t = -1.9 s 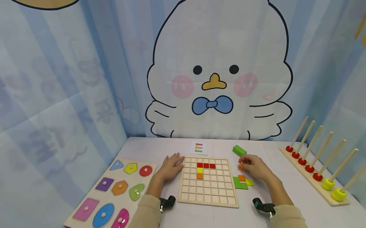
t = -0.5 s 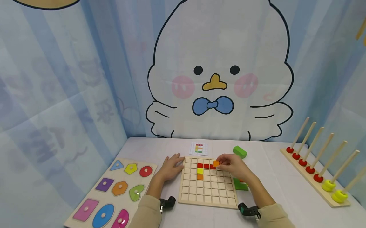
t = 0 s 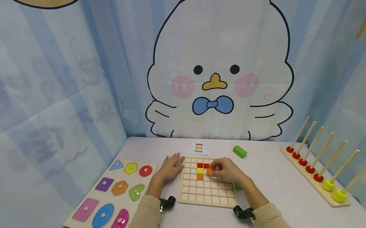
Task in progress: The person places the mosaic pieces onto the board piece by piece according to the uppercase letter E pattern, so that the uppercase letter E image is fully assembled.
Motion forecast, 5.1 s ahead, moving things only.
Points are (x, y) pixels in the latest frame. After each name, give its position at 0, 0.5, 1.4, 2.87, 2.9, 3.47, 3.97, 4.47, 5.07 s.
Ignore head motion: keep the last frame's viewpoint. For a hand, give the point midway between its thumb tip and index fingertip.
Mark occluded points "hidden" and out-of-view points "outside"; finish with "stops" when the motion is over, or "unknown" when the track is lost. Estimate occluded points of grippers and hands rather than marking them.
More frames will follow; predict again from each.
orange square mosaic tile: (242, 179) (242, 179) (242, 179) (242, 179) (242, 179) (242, 179) (241, 175) (240, 168) (229, 163)
right hand: (211, 171) (208, 177) (211, 167) (237, 169) (238, 170) (240, 177) (239, 174) (239, 165) (229, 160)

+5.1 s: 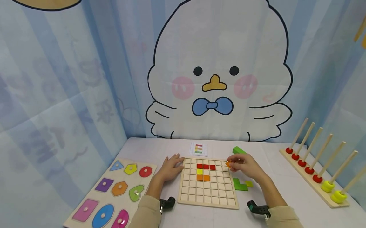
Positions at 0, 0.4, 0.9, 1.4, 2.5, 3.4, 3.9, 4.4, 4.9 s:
orange square mosaic tile: (229, 164) (222, 166) (216, 169) (214, 177) stops
yellow square mosaic tile: (249, 184) (249, 184) (249, 184) (249, 184) (249, 184) (249, 184) (248, 183) (248, 181) (244, 176)
right hand: (229, 161) (222, 165) (217, 169) (214, 175) (219, 168) (240, 172) (247, 181) (247, 180) (243, 175)

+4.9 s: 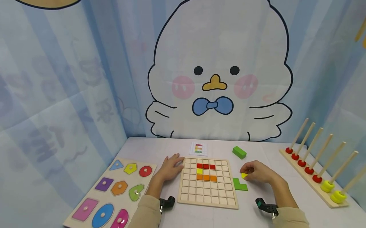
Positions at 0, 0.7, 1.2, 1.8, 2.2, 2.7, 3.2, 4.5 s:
yellow square mosaic tile: (244, 175) (236, 168) (222, 164) (210, 169) (204, 174) (201, 181) stops
right hand: (242, 175) (235, 164) (223, 162) (211, 169) (206, 174) (202, 181) (201, 183) (221, 166)

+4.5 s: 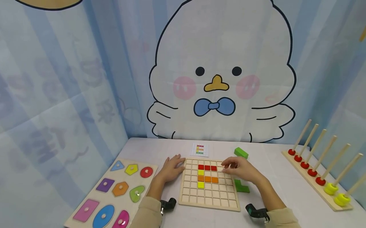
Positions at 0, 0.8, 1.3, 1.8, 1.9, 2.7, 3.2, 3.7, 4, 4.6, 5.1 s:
green square mosaic tile: (238, 182) (238, 182) (238, 182) (238, 179) (238, 177) (231, 169) (211, 171) (204, 184) (203, 186) (202, 191) (201, 191)
right hand: (222, 167) (237, 169) (239, 178) (238, 178) (238, 177) (232, 167) (213, 171) (206, 184) (204, 187) (203, 192) (202, 192)

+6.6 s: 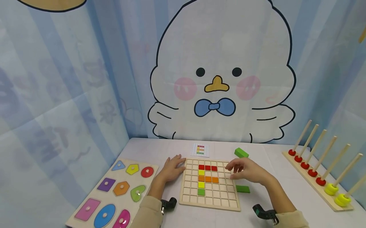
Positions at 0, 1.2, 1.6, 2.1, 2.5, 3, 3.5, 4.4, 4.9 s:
green square mosaic tile: (246, 189) (245, 189) (245, 185) (242, 174) (234, 170) (225, 170) (218, 176) (210, 189) (209, 192)
right hand: (228, 172) (244, 187) (244, 184) (240, 173) (233, 168) (225, 169) (218, 176) (211, 190) (210, 192)

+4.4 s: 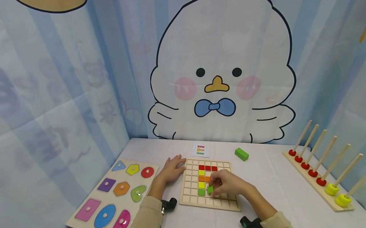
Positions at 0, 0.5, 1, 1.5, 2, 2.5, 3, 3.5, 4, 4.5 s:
green square mosaic tile: (240, 189) (240, 189) (240, 189) (240, 189) (240, 189) (240, 189) (240, 189) (239, 188) (240, 186) (239, 181)
right hand: (211, 190) (210, 192) (209, 192) (209, 191) (217, 176) (226, 172) (236, 182) (240, 186) (240, 185) (239, 180)

